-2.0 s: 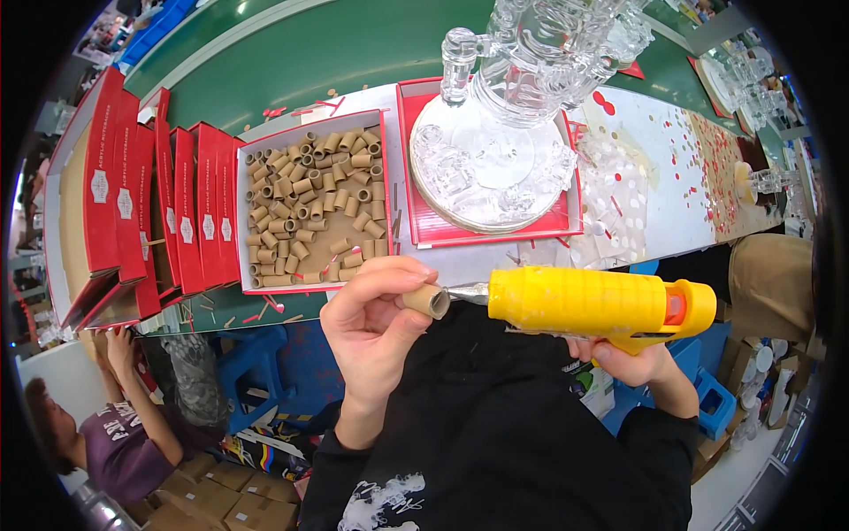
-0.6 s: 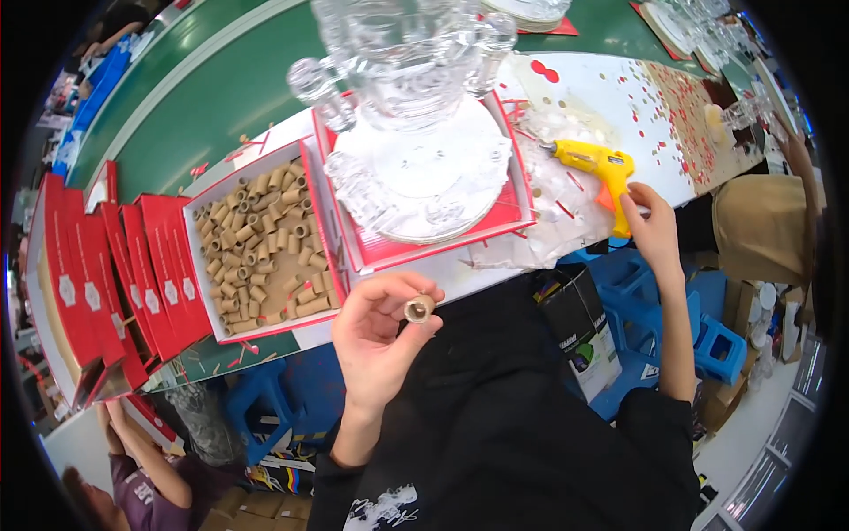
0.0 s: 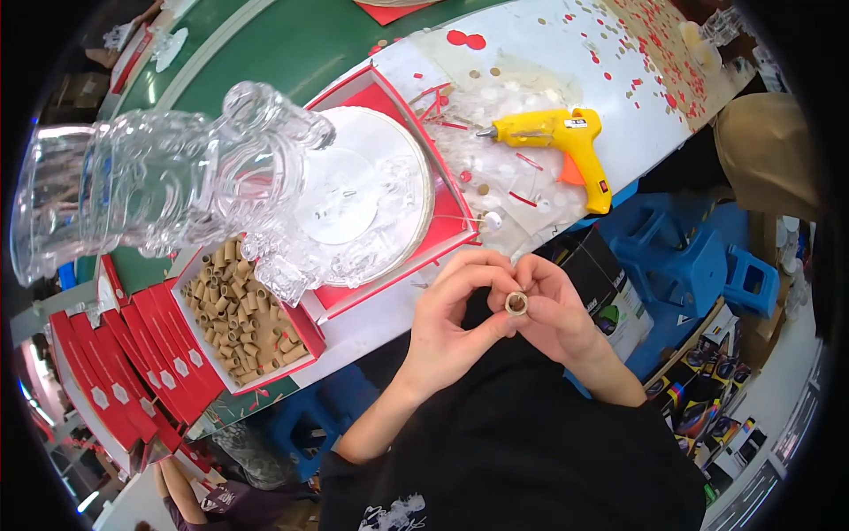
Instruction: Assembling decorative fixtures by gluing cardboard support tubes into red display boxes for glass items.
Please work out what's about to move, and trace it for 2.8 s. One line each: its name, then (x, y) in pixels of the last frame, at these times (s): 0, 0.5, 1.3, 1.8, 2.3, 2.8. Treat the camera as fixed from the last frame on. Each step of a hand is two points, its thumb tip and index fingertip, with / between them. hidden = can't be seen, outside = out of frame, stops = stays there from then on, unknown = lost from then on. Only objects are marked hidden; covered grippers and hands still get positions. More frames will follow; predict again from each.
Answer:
short cardboard tube: (516, 304) (535, 244) (480, 250) (469, 249) stops
small white wired switch: (492, 222) (466, 236) (455, 258) stops
left hand: (515, 318)/(512, 286) (466, 244)/(473, 224) (455, 271)/(446, 249) (457, 271)/(444, 247) (451, 270)/(443, 245) (448, 266)/(444, 243)
right hand: (535, 296)/(530, 287) (554, 248)/(540, 232) (495, 249)/(477, 234) (485, 253)/(474, 230) stops

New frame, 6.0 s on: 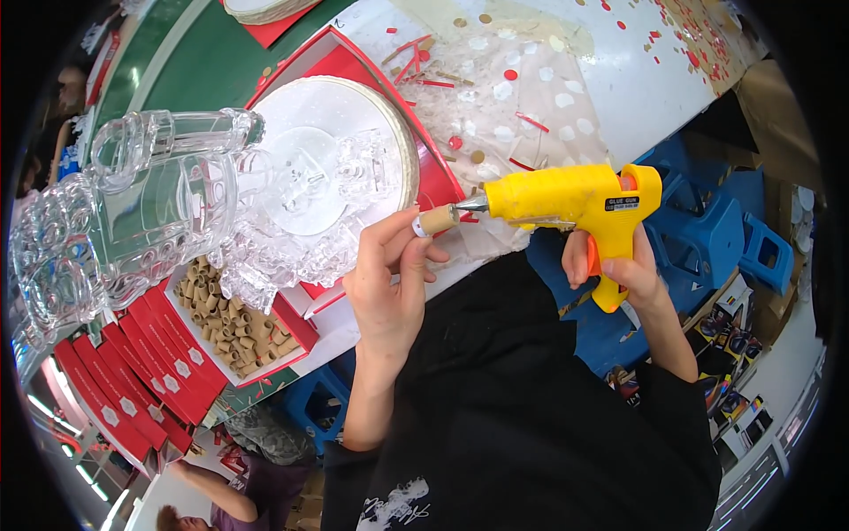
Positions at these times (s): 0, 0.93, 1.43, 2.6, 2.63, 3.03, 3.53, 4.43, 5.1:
yellow hot glue gun: (584, 206) (588, 212) (591, 234) (606, 60) (607, 60) (600, 58) (591, 52) (571, 50) (606, 46)
clear nutcracker figurine on round white base: (239, 192) (239, 192) (239, 192) (239, 192) (239, 192) (239, 192) (239, 192) (120, 162) (119, 169)
red display box tray: (338, 173) (338, 173) (338, 173) (338, 173) (338, 173) (338, 173) (338, 173) (160, 167) (154, 188)
right hand: (611, 267)/(571, 215) (615, 274)/(575, 220) (602, 292)/(586, 225) (588, 93)/(574, 65) (587, 93)/(575, 69) (577, 88)/(569, 64) (568, 78)/(568, 58) (562, 78)/(562, 55) (590, 71)/(589, 49)

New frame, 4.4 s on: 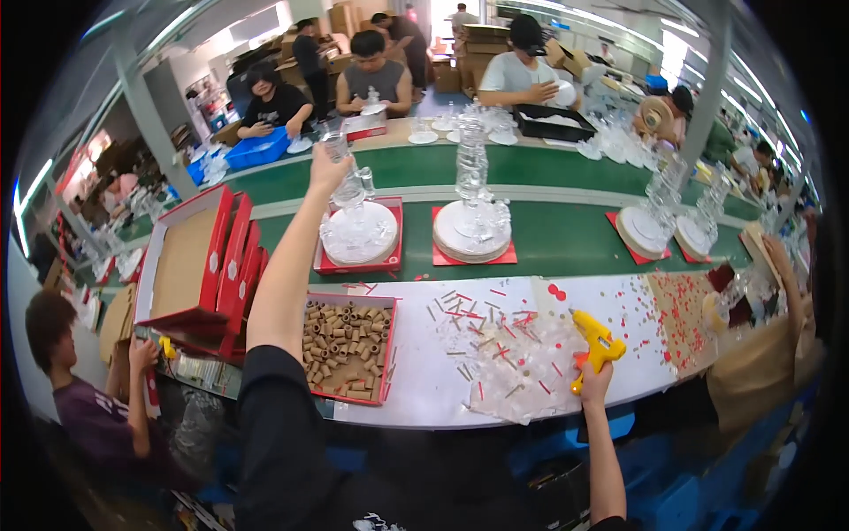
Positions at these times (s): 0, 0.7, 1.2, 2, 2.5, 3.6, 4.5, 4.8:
yellow hot glue gun: (597, 345) (621, 348) (622, 351) (500, 344) (492, 338) (504, 362) (487, 360) (478, 367)
clear nutcracker figurine on round white base: (353, 206) (317, 221) stops
red display box tray: (359, 239) (325, 252) stops
red display box tray: (183, 259) (183, 259) (445, 288) (471, 364) (474, 356) stops
left hand: (362, 163)/(346, 141) (198, 330)/(181, 290) (440, 401)/(466, 380) (440, 401)/(441, 382) (436, 399)/(439, 387) (311, 385)/(310, 380) (204, 370)/(207, 367) (114, 407)/(111, 394)
right hand: (587, 363)/(594, 351) (605, 365)/(611, 353) (607, 365)/(614, 353) (496, 370)/(497, 350) (488, 364)/(492, 350) (500, 391)/(501, 365) (482, 388)/(485, 363) (472, 396)/(477, 361)

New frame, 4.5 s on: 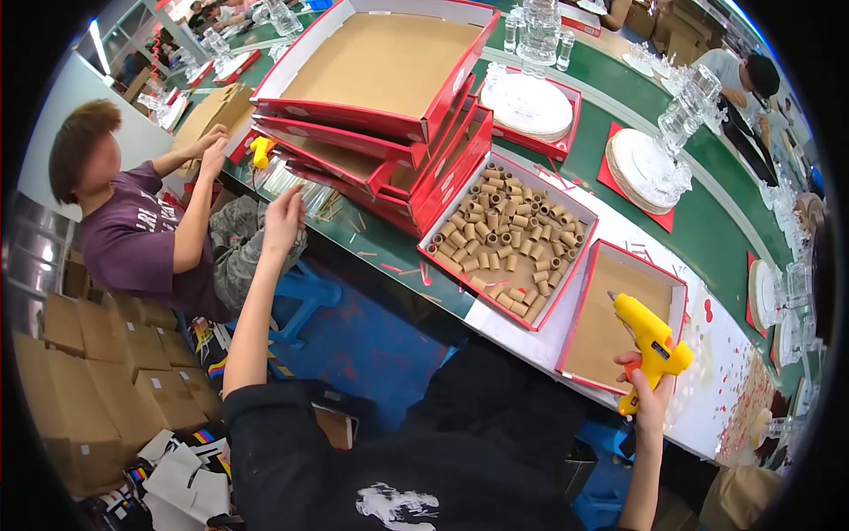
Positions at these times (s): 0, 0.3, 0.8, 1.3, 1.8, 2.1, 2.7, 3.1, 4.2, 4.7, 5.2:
yellow hot glue gun: (651, 342) (642, 344) (595, 341) (603, 353) (599, 354) (596, 352) (614, 374) (608, 364) (580, 409) (598, 389) (674, 359)
long translucent glue stick: hidden (221, 209) (632, 453) (763, 435) (749, 397) (773, 398) (780, 414) (736, 408) (718, 417) (721, 409) (741, 391)
left hand: (299, 196)/(304, 193) (153, 230)/(155, 212) unknown
right hand: (635, 369)/(644, 342) (622, 371)/(642, 337) (599, 373)/(601, 350) (604, 389)/(605, 364) (603, 388)/(602, 365) (600, 387)/(598, 363) (603, 389)/(601, 357) (598, 412)/(601, 363) (586, 447)/(579, 407) (594, 428)/(597, 379) (654, 391)/(651, 363)

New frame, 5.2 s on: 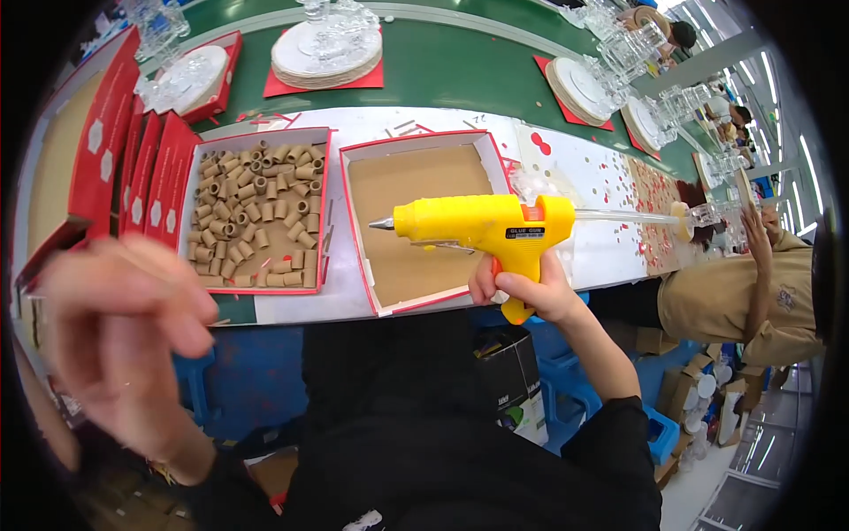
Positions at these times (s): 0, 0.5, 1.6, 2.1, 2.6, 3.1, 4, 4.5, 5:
yellow hot glue gun: (494, 227) (457, 182) (532, 183) (527, 175) (517, 217) (516, 231) (495, 285) (561, 267) (559, 273)
red display box tray: (424, 219) (405, 218) (415, 218) (418, 218) stops
long translucent glue stick: (626, 216) (604, 164) (684, 213) (656, 184) (662, 218) (647, 221) (627, 245) (680, 257) (680, 259)
left hand: (117, 339)/(133, 331) (358, 296)/(364, 289) stops
right hand: (489, 283)/(467, 248) (448, 216)/(452, 203) (521, 215)/(519, 199) (516, 203)/(518, 196) (511, 251)/(510, 228) (505, 264)/(506, 250) (493, 320)/(491, 306) (553, 299)/(551, 286) (552, 303)/(556, 292)

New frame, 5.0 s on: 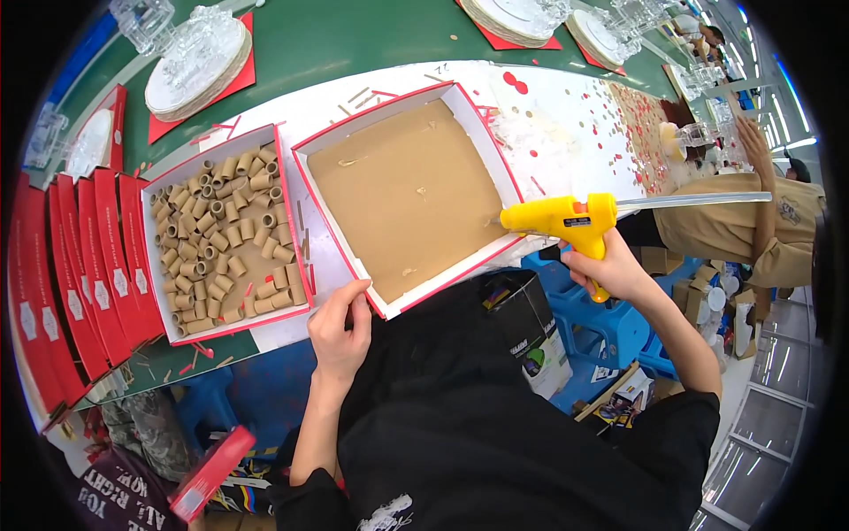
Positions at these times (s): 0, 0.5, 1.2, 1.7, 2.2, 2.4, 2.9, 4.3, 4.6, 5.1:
yellow hot glue gun: (568, 222) (585, 200) (591, 154) stops
long translucent glue stick: (694, 199) (702, 201) (641, 223) stops
clear nutcracker figurine on round white base with red card: (186, 48) (186, 48) (155, 44) (197, 2) (369, 125) (435, 132) (426, 144) (408, 166) (384, 180) (408, 154)
left hand: (359, 292)/(362, 281) (354, 292)/(357, 279) (141, 40)/(111, 64) unknown
right hand: (565, 257)/(568, 244) (582, 228)/(576, 220) (593, 192)/(593, 204) (598, 196)/(597, 205) (591, 176)/(588, 177) (591, 177)/(587, 179) (593, 182)/(588, 182) (405, 158)/(399, 136) (413, 174)/(392, 149) (435, 148)/(418, 124)

